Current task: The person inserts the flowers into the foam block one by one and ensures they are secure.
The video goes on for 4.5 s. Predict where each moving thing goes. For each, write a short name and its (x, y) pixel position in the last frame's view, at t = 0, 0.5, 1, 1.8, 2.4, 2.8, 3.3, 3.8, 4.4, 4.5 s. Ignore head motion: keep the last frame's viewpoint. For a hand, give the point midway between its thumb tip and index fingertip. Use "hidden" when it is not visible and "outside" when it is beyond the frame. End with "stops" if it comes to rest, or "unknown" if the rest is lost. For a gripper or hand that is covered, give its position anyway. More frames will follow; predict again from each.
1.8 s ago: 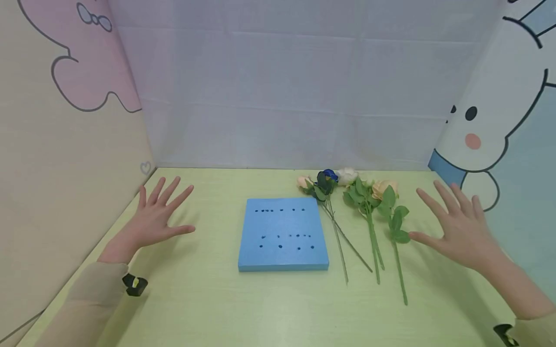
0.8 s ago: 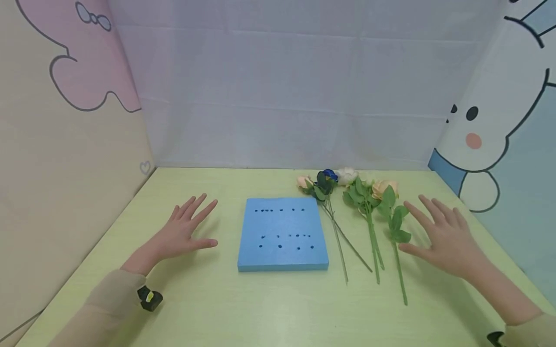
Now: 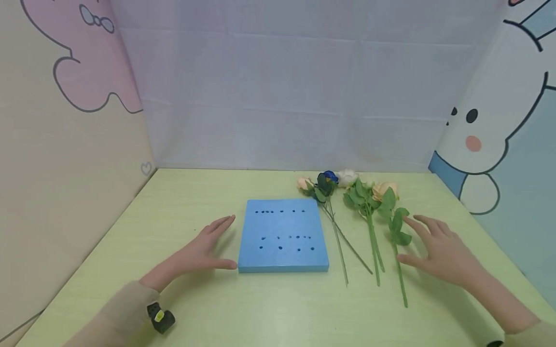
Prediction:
peach-orange rose: (392, 227) (392, 227) (392, 227) (392, 227) (393, 226) (399, 217) (367, 186) (325, 151) (289, 143) (285, 141)
left hand: (235, 240) (241, 242) (244, 244) (245, 241) stops
right hand: (399, 237) (398, 246) (394, 253) (392, 248) (396, 243) (398, 233) (369, 202) (325, 182) (289, 173) (284, 172)

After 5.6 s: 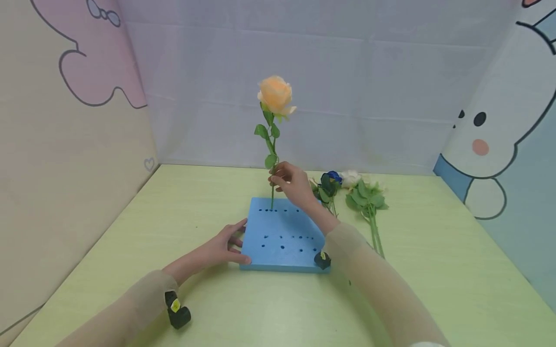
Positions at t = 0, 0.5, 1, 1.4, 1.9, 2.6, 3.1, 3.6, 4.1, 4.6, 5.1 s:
right hand: (270, 175) (266, 181) (265, 188) (265, 190) (265, 190) (267, 192) (269, 191) (266, 191) stops

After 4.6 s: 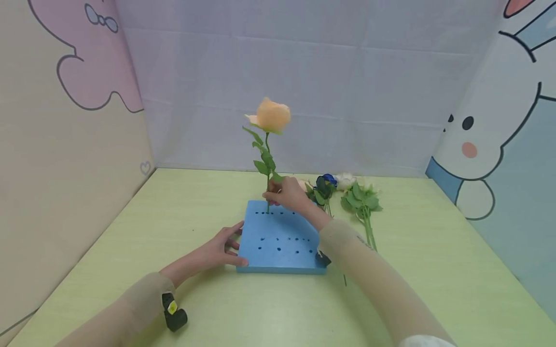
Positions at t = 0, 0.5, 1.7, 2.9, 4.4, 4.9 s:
right hand: (264, 197) (262, 197) (263, 198) (263, 198) (298, 196) (333, 202)

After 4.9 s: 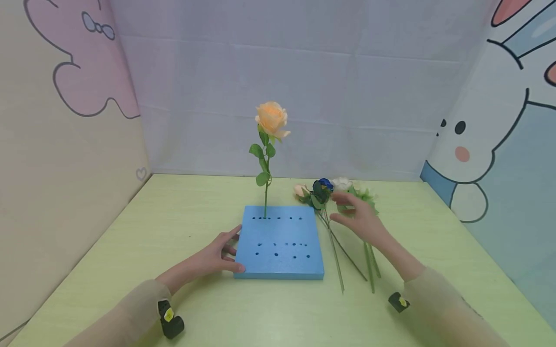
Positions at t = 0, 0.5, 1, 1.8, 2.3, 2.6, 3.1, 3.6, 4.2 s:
pale yellow rose: (367, 203) (367, 203) (367, 203) (363, 228) (367, 221) (367, 212) (359, 193) (345, 177) (329, 165)
right hand: (330, 205) (354, 213) (363, 226) (363, 233) (367, 224) (366, 219) (363, 210) (346, 199) (327, 191)

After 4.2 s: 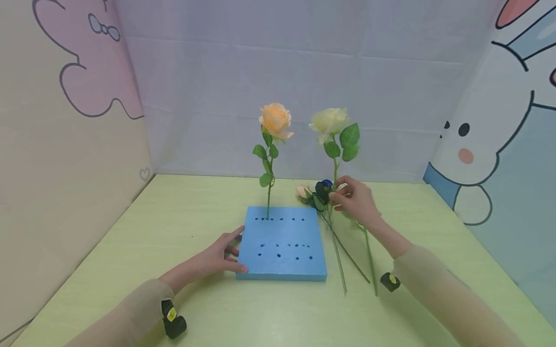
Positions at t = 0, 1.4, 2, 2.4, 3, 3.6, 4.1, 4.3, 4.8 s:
pale yellow rose: (335, 168) (310, 168) (307, 171) stops
right hand: (330, 192) (305, 193) (304, 196) stops

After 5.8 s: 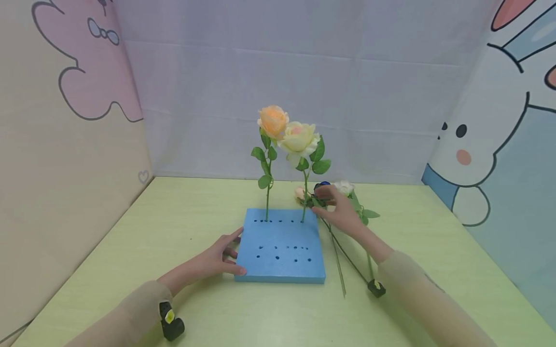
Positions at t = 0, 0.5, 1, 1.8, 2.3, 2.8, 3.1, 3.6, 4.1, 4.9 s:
right hand: (313, 200) (326, 200) (340, 203) (360, 211) (361, 221) (361, 227) (362, 230) (360, 234) (363, 235) (364, 229)

